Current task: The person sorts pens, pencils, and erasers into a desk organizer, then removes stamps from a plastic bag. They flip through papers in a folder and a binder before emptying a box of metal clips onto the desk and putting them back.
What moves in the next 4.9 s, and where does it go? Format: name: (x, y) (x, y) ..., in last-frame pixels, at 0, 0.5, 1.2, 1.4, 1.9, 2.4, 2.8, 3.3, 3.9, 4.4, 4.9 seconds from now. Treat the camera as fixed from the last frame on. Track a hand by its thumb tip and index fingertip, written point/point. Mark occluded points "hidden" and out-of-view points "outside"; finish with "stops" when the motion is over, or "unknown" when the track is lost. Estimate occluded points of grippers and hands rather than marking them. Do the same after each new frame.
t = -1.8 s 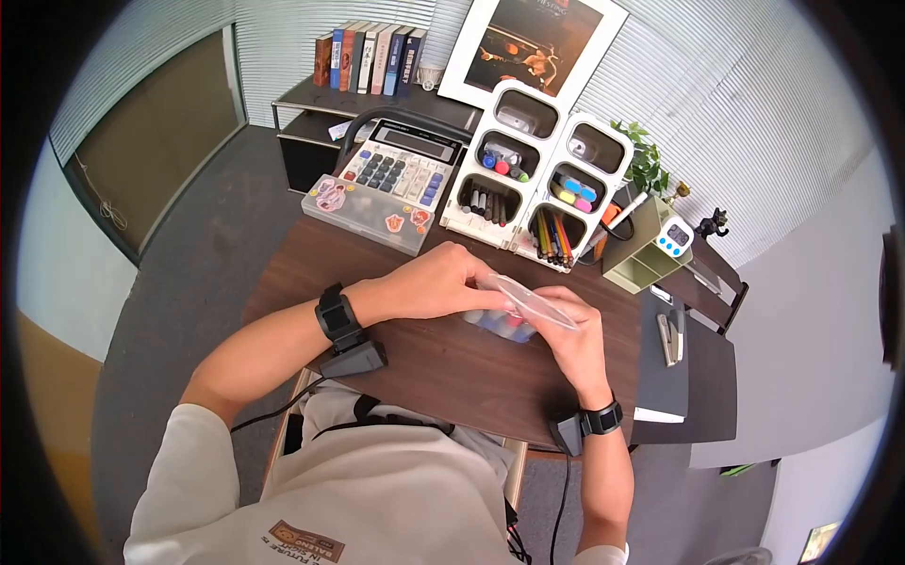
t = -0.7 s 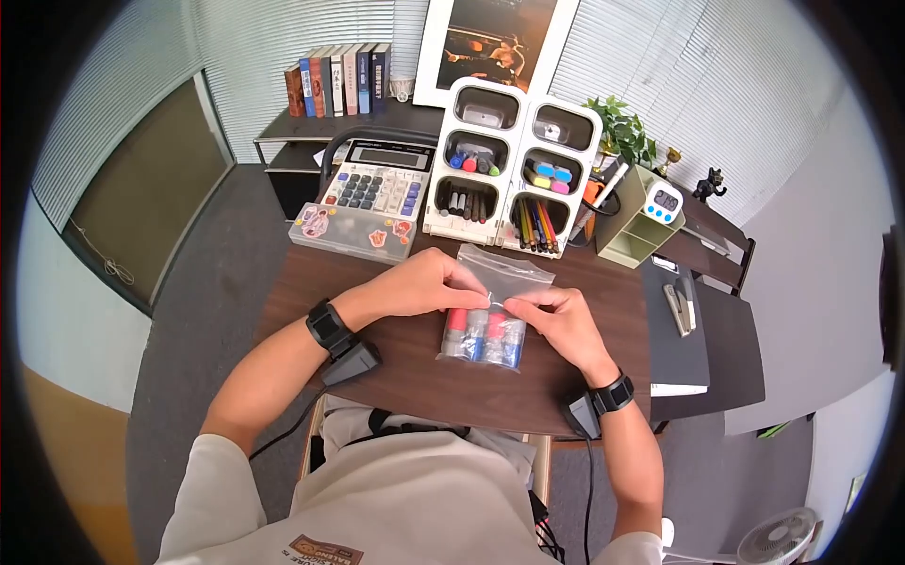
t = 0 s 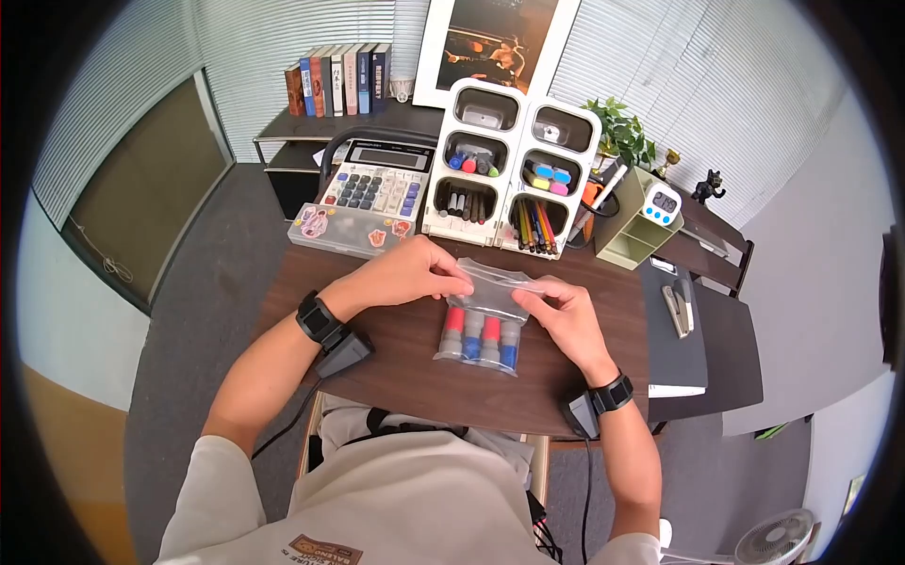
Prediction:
left hand: (467, 292)/(467, 288) (465, 275)/(465, 274) (464, 272)/(463, 273) (466, 277)/(465, 276) (472, 289)/(471, 287) (482, 295)/(483, 290) (489, 302)/(490, 294) (492, 307)/(491, 300) (486, 297)/(485, 290) (469, 273)/(466, 269) (468, 270)/(462, 267)
right hand: (516, 298)/(512, 292) (523, 292)/(520, 285) (526, 290)/(524, 285) (525, 291)/(524, 287) (522, 294)/(518, 291) (516, 301)/(512, 293) (513, 304)/(510, 295) (509, 306)/(509, 297) (517, 301)/(516, 293) (529, 290)/(530, 284) (532, 289)/(535, 284)

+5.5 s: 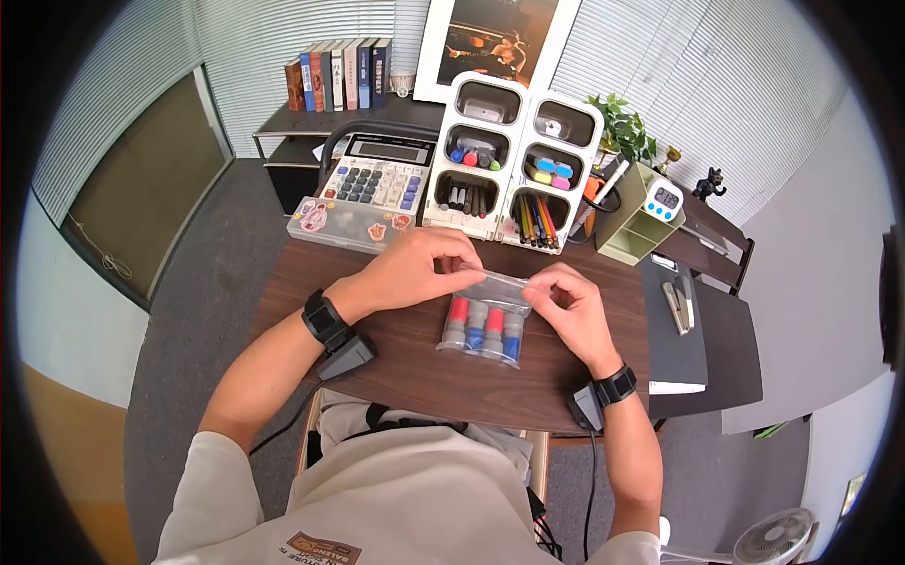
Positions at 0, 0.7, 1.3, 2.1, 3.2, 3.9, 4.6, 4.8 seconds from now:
clear plastic bag of stamps: (484, 319) (481, 327) (482, 324) (491, 315) (495, 317) (492, 295) stops
left hand: (474, 282)/(472, 277) (490, 302)/(493, 291) (484, 289)/(488, 281) (472, 275)/(467, 268) (469, 341)/(474, 296) (470, 324)/(488, 251) (479, 309)/(485, 274) (485, 305)/(482, 285)
right hand: (526, 291)/(528, 289) (508, 304)/(511, 294) (515, 293)/(513, 284) (533, 288)/(538, 285) (514, 326)/(513, 285) (509, 326)/(517, 273) (511, 316)/(513, 278) (511, 316)/(513, 287)

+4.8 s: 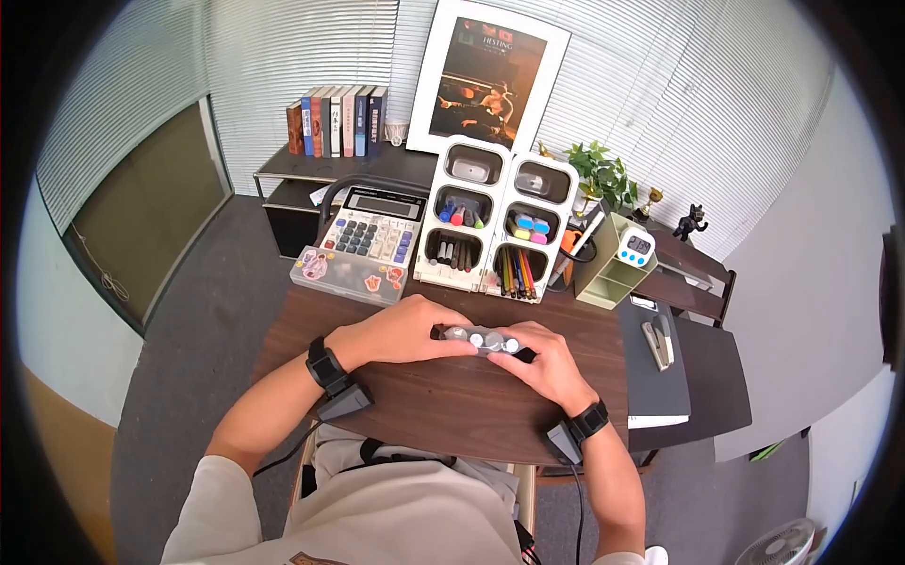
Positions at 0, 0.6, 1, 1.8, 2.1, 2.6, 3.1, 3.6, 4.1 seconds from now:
clear plastic bag of stamps: (481, 340) (479, 343) (481, 340) (460, 342) (455, 350) (453, 348) (451, 363) (491, 375) (598, 316)
left hand: (469, 350)/(467, 332) (464, 347)/(477, 325) (460, 348)/(481, 328) (457, 345)/(476, 324) (460, 332)/(471, 320) (462, 325)/(473, 315) (462, 343)/(475, 332) (463, 345)/(466, 345) (466, 345)/(464, 348)
right hand: (493, 360)/(495, 334) (494, 354)/(497, 327) (497, 347)/(499, 320) (498, 348)/(495, 329) (510, 339)/(504, 326) (509, 336)/(499, 324) (498, 355)/(491, 342) (526, 368)/(519, 362) (629, 316)/(622, 327)

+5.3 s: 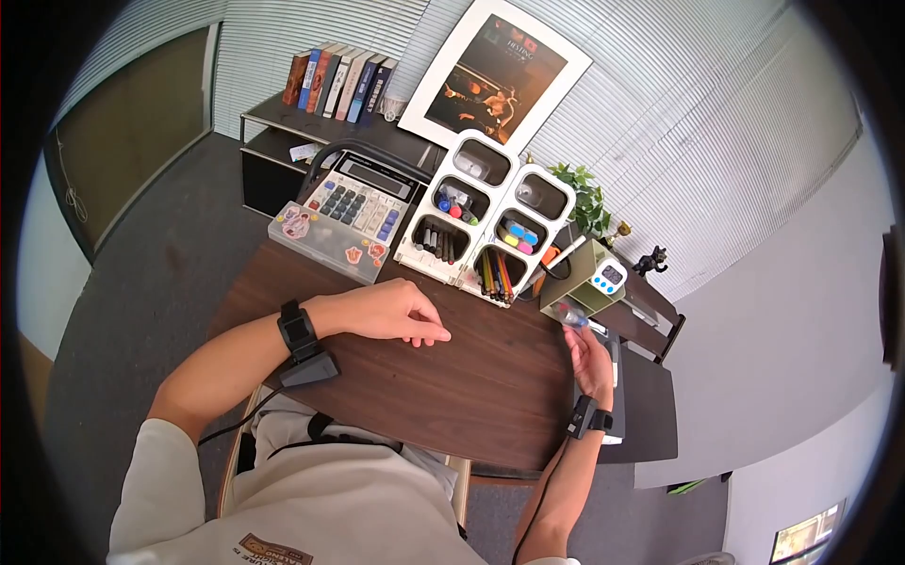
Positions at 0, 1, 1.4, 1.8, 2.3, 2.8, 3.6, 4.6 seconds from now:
gray and white stapler: hidden (608, 362) (615, 368) (578, 366) (442, 348) (431, 344) (451, 360) (449, 359)
left hand: (445, 339)/(436, 340) (443, 339)/(434, 342) (443, 340)/(433, 342) (443, 347)/(436, 345) (419, 356)/(420, 330) (413, 357)/(407, 331) unknown
right hand: (587, 326)/(572, 325) (607, 364)/(631, 354) (609, 368)/(613, 374) (575, 376)/(577, 375) (448, 364)/(456, 346) (421, 354)/(431, 325) (538, 378)/(546, 347) (522, 362)/(524, 331)

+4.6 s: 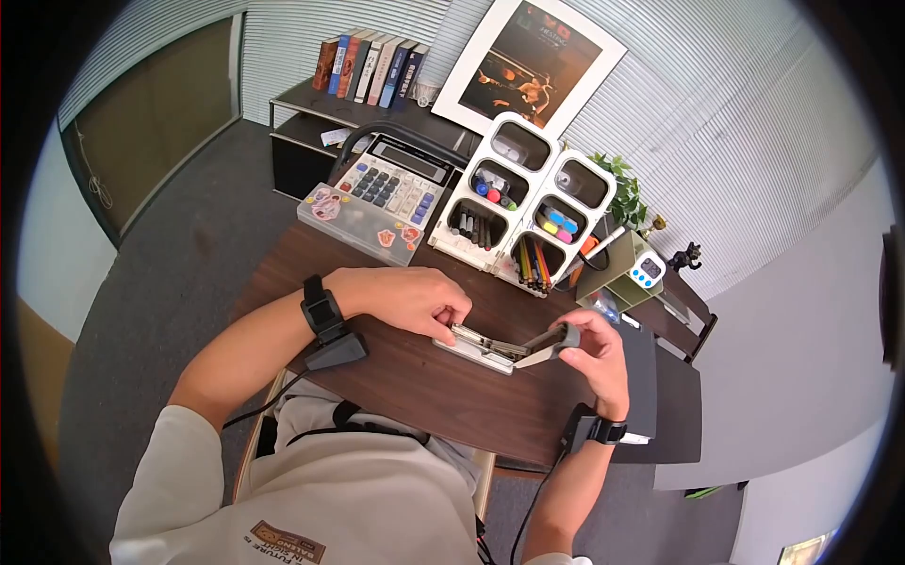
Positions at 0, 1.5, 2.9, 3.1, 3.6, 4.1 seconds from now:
gray and white stapler: (482, 349) (478, 341) (568, 326) (568, 322) stops
right hand: (557, 354)/(560, 322) (485, 365)/(489, 334) (568, 351)/(583, 339) (574, 347)/(587, 331) (583, 336)/(593, 312) (580, 330)/(591, 309)

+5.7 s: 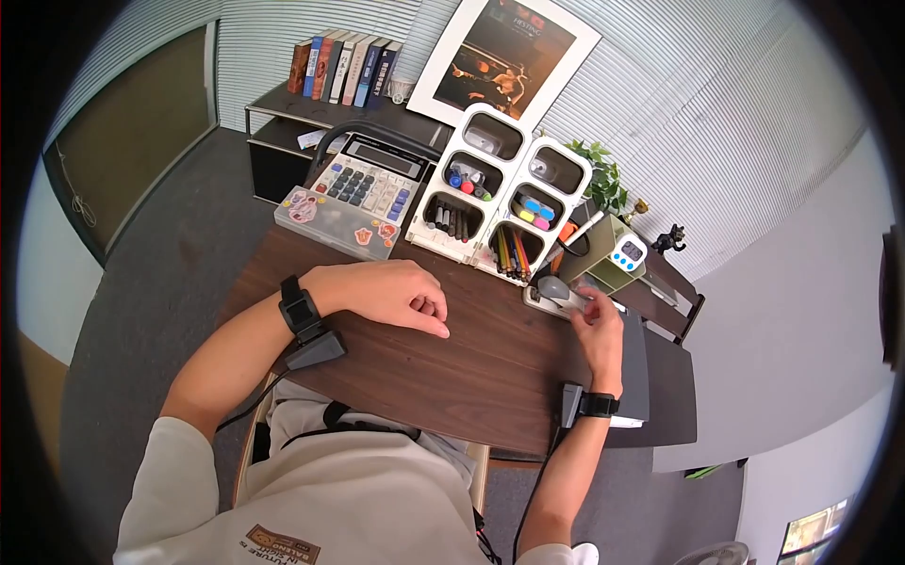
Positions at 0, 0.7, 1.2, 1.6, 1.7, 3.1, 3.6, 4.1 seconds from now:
clear plastic bag of stamps: (585, 290) (586, 291) (587, 292) (587, 291) (587, 290) (619, 291) (612, 281) (606, 274)
right hand: (575, 314)/(584, 296) (594, 311)/(601, 292) (594, 309)/(604, 294) (599, 302)/(600, 290) (598, 303)/(599, 289) (622, 305)/(635, 295) (615, 294)/(623, 282) (571, 302)/(578, 283)

